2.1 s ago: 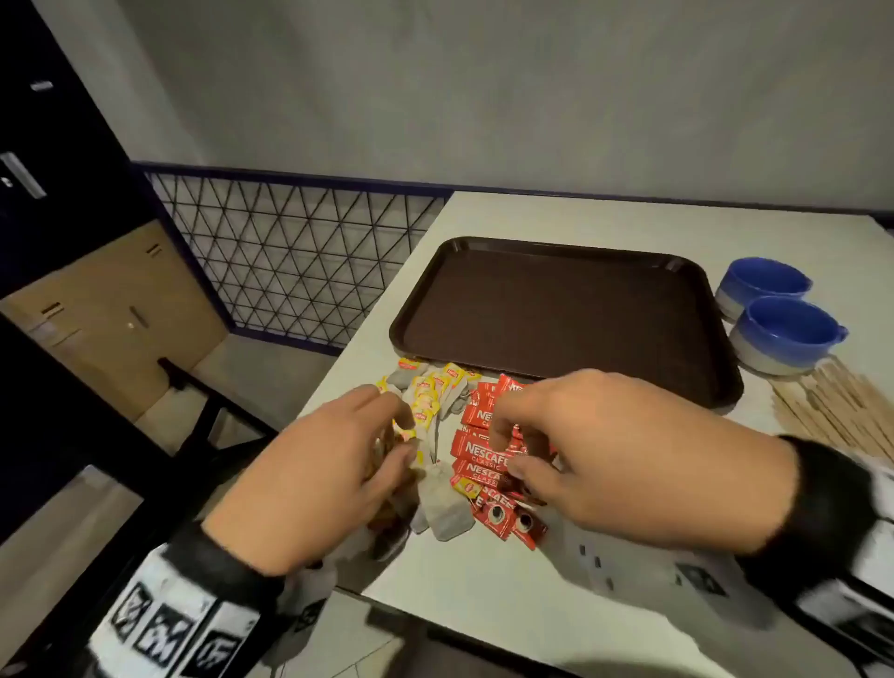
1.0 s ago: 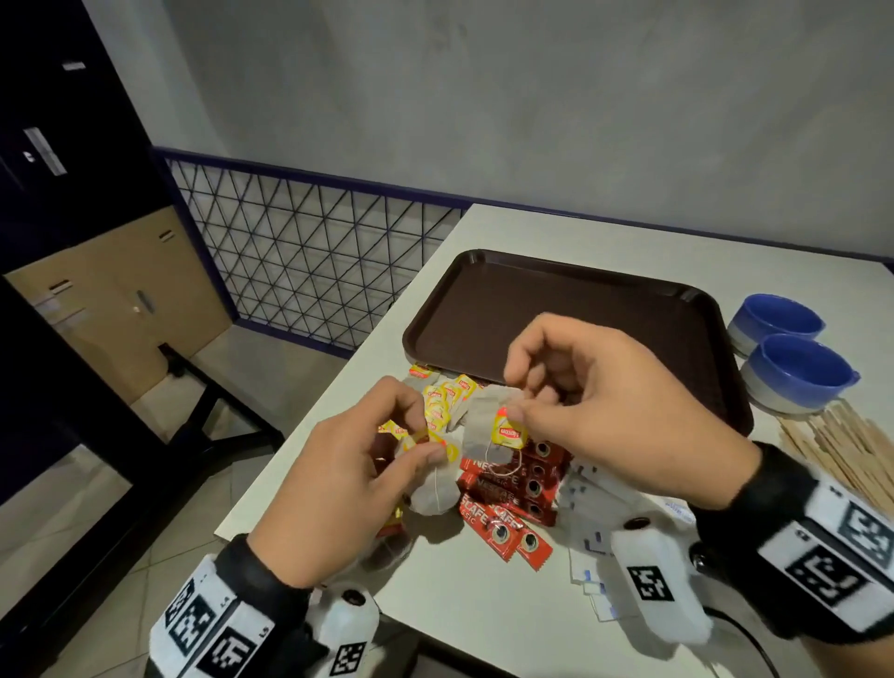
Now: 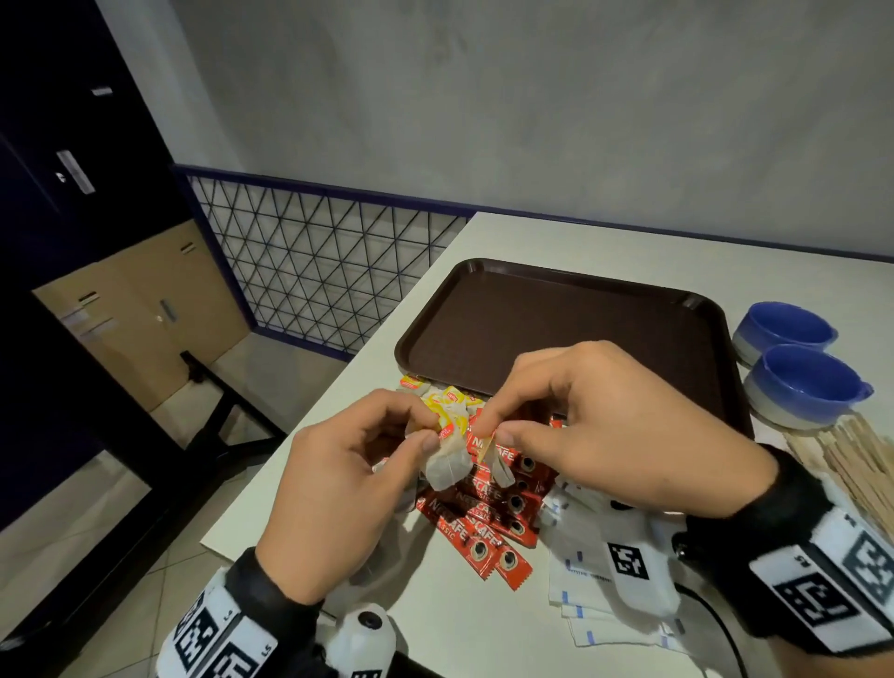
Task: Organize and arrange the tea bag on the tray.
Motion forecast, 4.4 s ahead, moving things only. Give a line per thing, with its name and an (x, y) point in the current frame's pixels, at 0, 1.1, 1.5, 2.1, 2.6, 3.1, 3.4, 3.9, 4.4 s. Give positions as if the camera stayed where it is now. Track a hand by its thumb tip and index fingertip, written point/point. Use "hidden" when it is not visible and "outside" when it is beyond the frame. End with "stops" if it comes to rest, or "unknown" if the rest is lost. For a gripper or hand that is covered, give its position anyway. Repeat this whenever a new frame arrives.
bunch of yellow-tagged tea bags: (492, 461) (463, 487) (447, 520) (418, 550) (440, 520) (437, 538) (438, 526) (443, 499) (443, 519)
left hand: (436, 439)/(439, 431) (378, 470)/(379, 446) (363, 550)/(354, 495) (390, 503)/(385, 494) (378, 498)/(373, 465) (394, 486)/(376, 466) (413, 493)/(402, 471) (361, 483)/(363, 459) (370, 495)/(360, 478)
right hand: (491, 435)/(474, 441) (462, 475)/(450, 448) (444, 496)/(432, 481) (416, 533)/(402, 528) (437, 493)/(414, 463) (434, 506)/(408, 472) (436, 503)/(402, 443) (444, 474)/(441, 468) (439, 492)/(432, 487)

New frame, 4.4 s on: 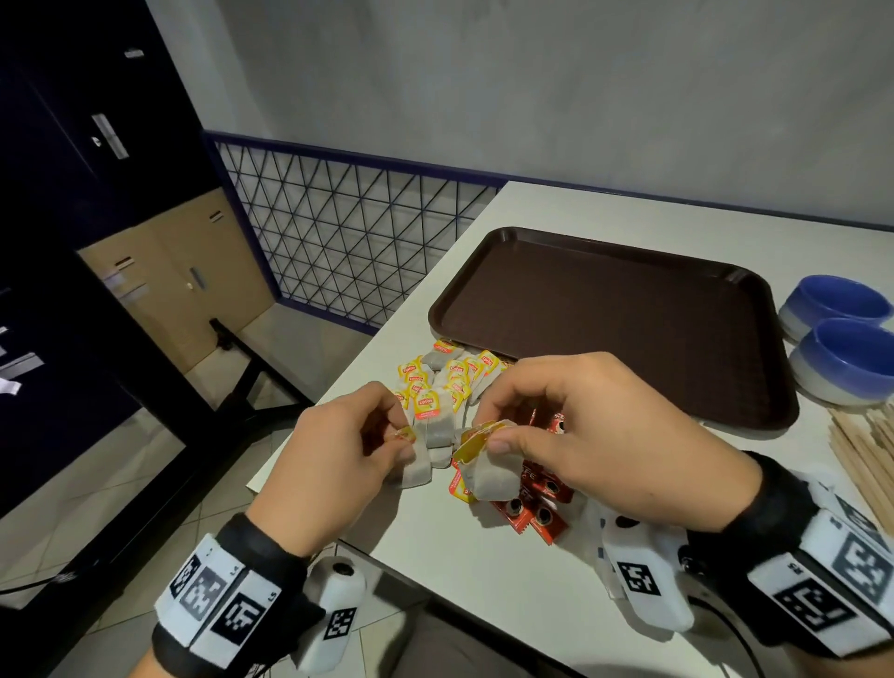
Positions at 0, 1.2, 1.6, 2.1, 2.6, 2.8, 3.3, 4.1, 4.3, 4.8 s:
bunch of yellow-tagged tea bags: (490, 467) (491, 465) (485, 479) (493, 466) (498, 462) (499, 464) (498, 465) (503, 447) (522, 421) (577, 324)
left hand: (410, 448)/(402, 430) (405, 442)/(400, 410) (425, 439)/(404, 413) (422, 413)/(424, 400) (409, 422)/(412, 392) (395, 415)/(397, 398) (396, 425)/(407, 420) (489, 407)/(473, 379) (524, 375)/(495, 347) (603, 369)/(603, 314)
right hand: (486, 442)/(480, 436) (486, 439)/(473, 423) (482, 455)/(472, 441) (486, 444)/(473, 427) (491, 437)/(477, 415) (493, 436)/(478, 417) (491, 440)/(478, 423) (499, 426)/(488, 389) (520, 390)/(516, 379) (584, 319)/(578, 291)

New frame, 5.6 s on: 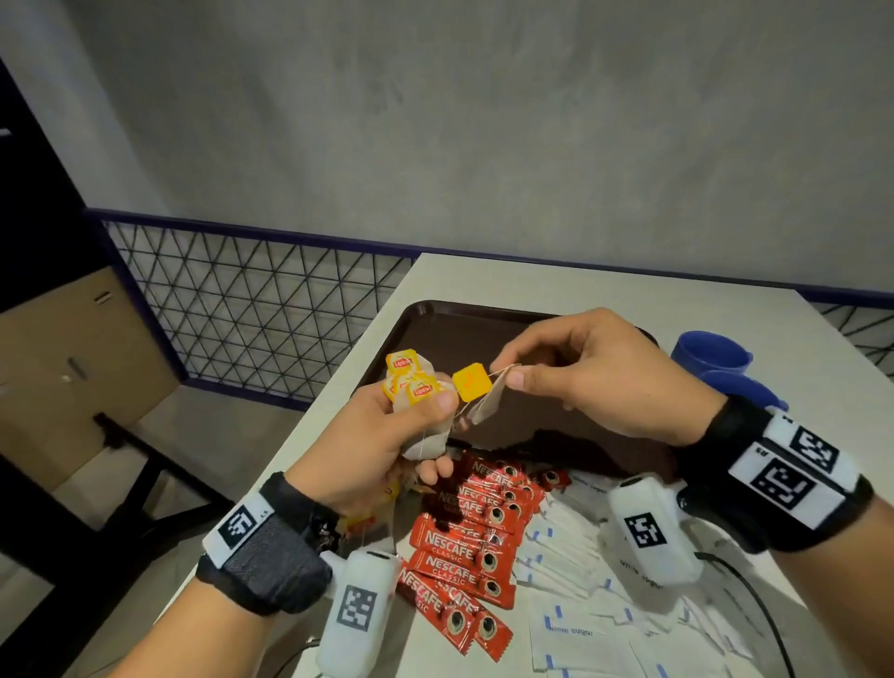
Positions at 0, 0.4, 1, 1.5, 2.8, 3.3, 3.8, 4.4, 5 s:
bunch of yellow-tagged tea bags: (418, 400) (421, 384) (443, 397) (425, 400) (426, 395) (415, 391) (421, 384) (426, 389) (441, 397)
tea bag with yellow tag: (483, 394) (529, 374) (528, 422) (492, 417) (495, 413) (488, 419) (496, 413) (502, 425) (516, 439)
left hand: (452, 396)/(464, 390) (470, 406)/(462, 371) (495, 432)/(477, 408) (477, 422)/(472, 412) (476, 413)/(471, 409) (468, 409)/(466, 411) (473, 394)/(476, 394) (479, 400)/(481, 406) (490, 416)/(499, 419)
right hand: (508, 375)/(496, 372) (539, 341)/(534, 343) (525, 408)/(507, 393) (508, 398)/(512, 383) (526, 406)/(511, 388) (544, 403)/(529, 378) (535, 413)/(522, 395) (537, 416)/(533, 385) (536, 398)/(538, 380)

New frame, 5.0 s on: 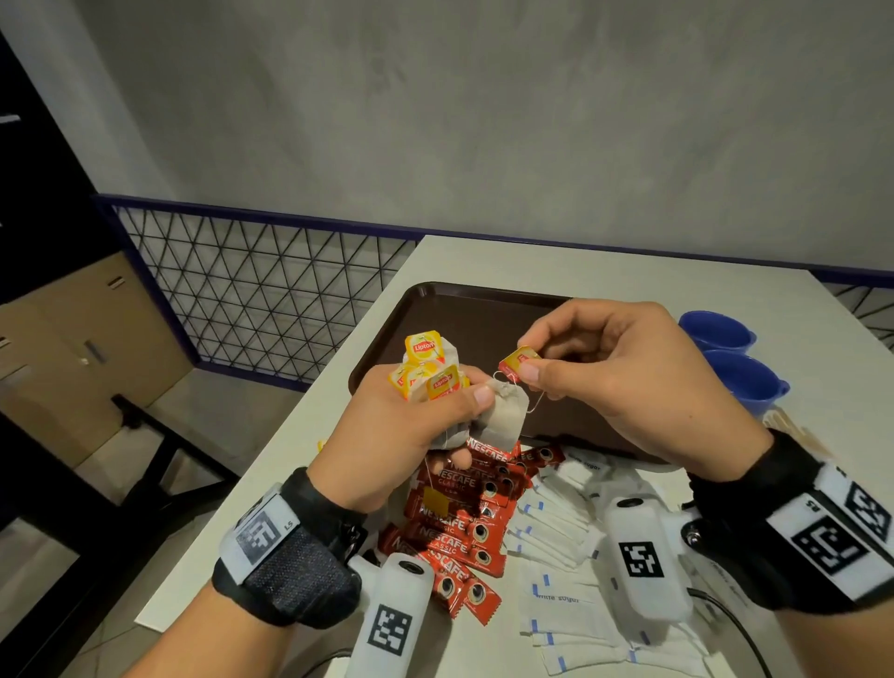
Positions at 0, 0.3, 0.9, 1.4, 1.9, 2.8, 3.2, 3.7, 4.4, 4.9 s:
bunch of yellow-tagged tea bags: (430, 372) (429, 369) (415, 364) (409, 356) (400, 350) (391, 333) (363, 323) (384, 337) (415, 364) (417, 368)
tea bag with yellow tag: (503, 412) (503, 405) (492, 399) (487, 384) (480, 382) (477, 365) (451, 341) (459, 369) (489, 405) (489, 406)
left hand: (478, 390)/(488, 393) (480, 384)/(488, 384) (470, 378)/(475, 384) (459, 363)/(468, 364) (448, 356)/(451, 359) (443, 341)/(447, 343) (418, 321)/(423, 329) (436, 346)/(440, 353) (471, 379)/(465, 391) (472, 390)/(475, 383)
right hand: (521, 371)/(524, 353) (521, 371)/(522, 356) (512, 373)/(498, 362) (519, 431)/(469, 361) (492, 430)/(483, 390) (475, 416)/(470, 415) (484, 443)/(473, 453) (468, 474)/(462, 474) (503, 374)/(492, 375) (496, 376)/(499, 368)

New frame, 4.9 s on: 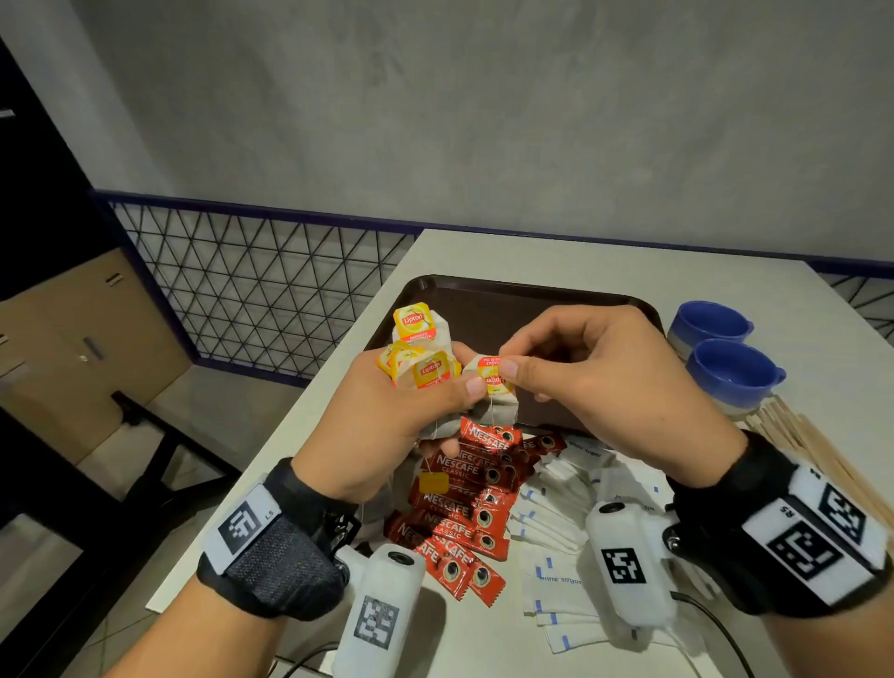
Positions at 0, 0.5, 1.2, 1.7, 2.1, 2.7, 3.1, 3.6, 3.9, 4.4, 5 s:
bunch of yellow-tagged tea bags: (422, 355) (424, 364) (444, 382) (436, 361) (415, 350) (430, 356) (438, 360) (428, 348) (421, 347) (413, 344) (354, 349)
tea bag with yellow tag: (493, 391) (494, 372) (506, 388) (513, 396) (490, 381) (499, 401) (504, 406) (498, 390) (499, 383) (486, 384) (474, 304)
left hand: (476, 376)/(479, 370) (474, 390)/(482, 375) (492, 427)/(492, 416) (497, 385)/(493, 379) (466, 365)/(466, 363) (487, 389)/(489, 381) (496, 396)/(493, 387) (482, 375)/(484, 373) (475, 364)/(477, 370) (468, 365)/(466, 365) (403, 357)/(402, 365)
right hand: (500, 361)/(503, 354) (504, 358)/(500, 354) (519, 357)/(514, 339) (517, 369)/(512, 357) (520, 354)/(525, 345) (509, 383)/(507, 363) (513, 379)/(512, 375) (529, 351)/(526, 355) (521, 352)/(517, 348) (492, 360)/(487, 353) (473, 287)/(479, 287)

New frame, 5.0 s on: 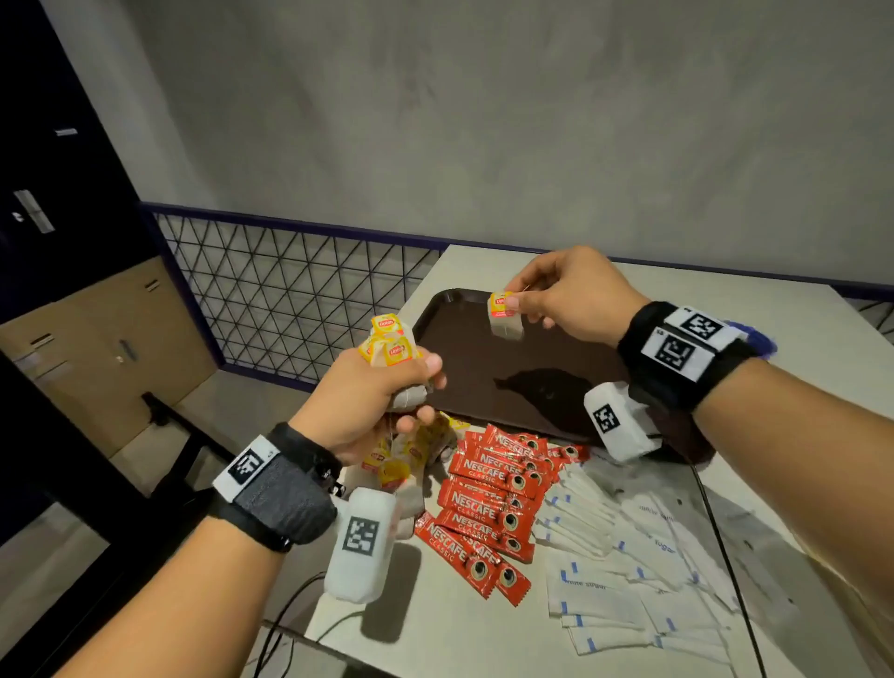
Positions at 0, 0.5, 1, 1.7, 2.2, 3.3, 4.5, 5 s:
bunch of yellow-tagged tea bags: (394, 352) (380, 325) (384, 314) (386, 328) (401, 325) (386, 327) (384, 334) (383, 335)
tea bag with yellow tag: (504, 315) (464, 297) (450, 296) (451, 295) hidden hidden hidden hidden
tea bag with yellow tag: hidden hidden hidden hidden hidden (430, 316) (449, 306) (450, 303)
left hand: (439, 361)/(437, 369) (413, 323)/(416, 338) (399, 329)/(411, 317) (402, 345)/(413, 339) (426, 334)/(430, 336) (417, 332)/(425, 326) (419, 341)/(417, 334) (419, 339)/(417, 336)
right hand: (504, 299)/(510, 299) (477, 284)/(473, 282) (461, 290)/(462, 286) (458, 288)/(461, 281) (420, 271)/(419, 271) (433, 296)/(432, 289) (457, 292)/(450, 289) (459, 287)/(460, 283)

